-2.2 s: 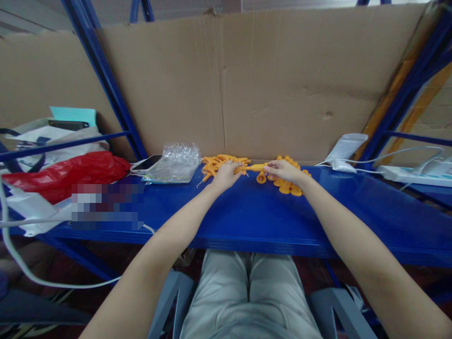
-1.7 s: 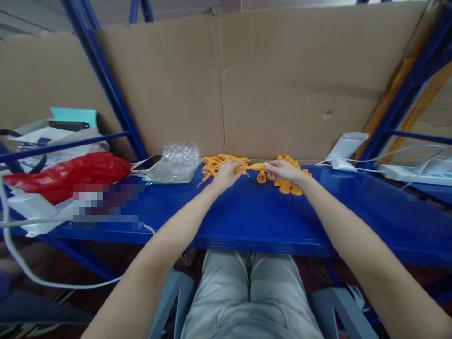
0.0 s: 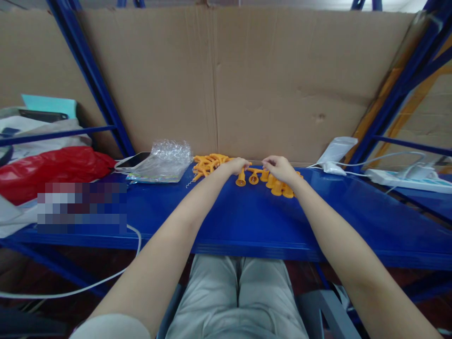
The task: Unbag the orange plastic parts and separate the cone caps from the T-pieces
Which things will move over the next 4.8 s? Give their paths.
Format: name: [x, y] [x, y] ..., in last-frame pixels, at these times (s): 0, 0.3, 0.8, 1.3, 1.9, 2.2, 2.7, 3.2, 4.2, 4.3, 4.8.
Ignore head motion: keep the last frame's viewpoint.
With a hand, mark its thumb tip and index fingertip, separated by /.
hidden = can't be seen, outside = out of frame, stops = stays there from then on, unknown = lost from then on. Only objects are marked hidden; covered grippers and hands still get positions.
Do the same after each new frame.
orange cone cap: hidden hidden [269, 182] [266, 183] [264, 183] [264, 181] [263, 175] [261, 170] [254, 169] stops
orange T-piece with chain: hidden hidden [237, 161] [237, 161] [232, 147] [231, 145] [223, 162] [227, 166] [235, 169] stops
left hand: [238, 171]/[245, 173] [240, 167]/[251, 166] [229, 169]/[237, 166] [232, 171]/[240, 165] [227, 151]/[235, 148] [225, 151]/[233, 145] [222, 170]/[225, 161] [223, 172]/[229, 161] [228, 174]/[233, 163] stops
right hand: [263, 162]/[260, 165] [265, 162]/[261, 165] [266, 175]/[268, 174] [265, 179]/[265, 174] [264, 181]/[264, 175] [263, 184]/[263, 180] [262, 180]/[262, 176] [262, 175]/[258, 170] [252, 174]/[248, 164] [252, 174]/[250, 160] [252, 162]/[257, 173]

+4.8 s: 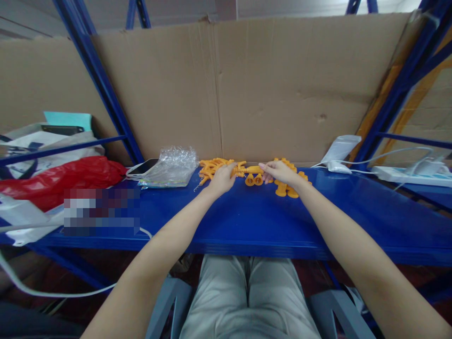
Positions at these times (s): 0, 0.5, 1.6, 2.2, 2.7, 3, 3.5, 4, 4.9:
orange cone cap: [256, 169] [255, 167] [254, 169] [243, 175] [242, 180] stops
orange T-piece with chain: [240, 169] [239, 169] [239, 169] [229, 169] [243, 169] [248, 170] stops
orange cone cap: hidden hidden hidden hidden hidden [280, 190] [280, 190] [280, 190] [265, 190]
orange T-piece with chain: hidden hidden hidden hidden hidden hidden [238, 165] [240, 154] [224, 166]
left hand: [233, 175]/[238, 164] [231, 174]/[236, 163] [234, 175]/[238, 164] [223, 172]/[230, 164] [234, 171]/[245, 173] [238, 167]/[246, 163] [235, 174]/[244, 168] [240, 156]/[243, 155] [229, 161]/[229, 164]
right hand: [256, 164]/[261, 175] [258, 168]/[256, 166] [256, 165]/[261, 176] [266, 163]/[263, 166] [268, 166]/[262, 168] [269, 165]/[264, 167] [269, 166]/[264, 169] [273, 175]/[279, 177] [263, 192]/[269, 187]

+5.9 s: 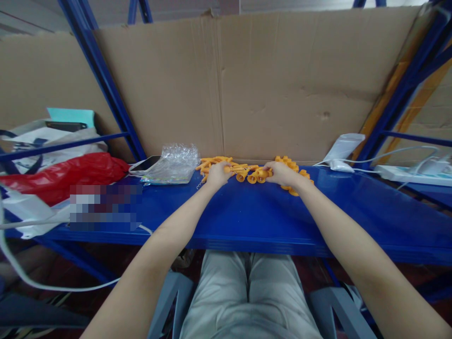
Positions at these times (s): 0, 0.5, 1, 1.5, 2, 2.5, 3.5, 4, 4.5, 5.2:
orange cone cap: [266, 173] [267, 170] [262, 170] [261, 167] stops
orange T-piece with chain: [230, 169] [234, 170] [238, 171] stops
left hand: [231, 172]/[231, 167] [236, 173]/[237, 167] [240, 173]/[241, 168] stops
right hand: [267, 178]/[261, 173] [269, 175]/[263, 170] [264, 174]/[257, 170] [260, 173]/[256, 161] [260, 164]/[261, 166] [260, 168]/[260, 165] [260, 162]/[266, 174] [261, 159]/[266, 172] [262, 159]/[266, 172] [259, 162]/[264, 173]

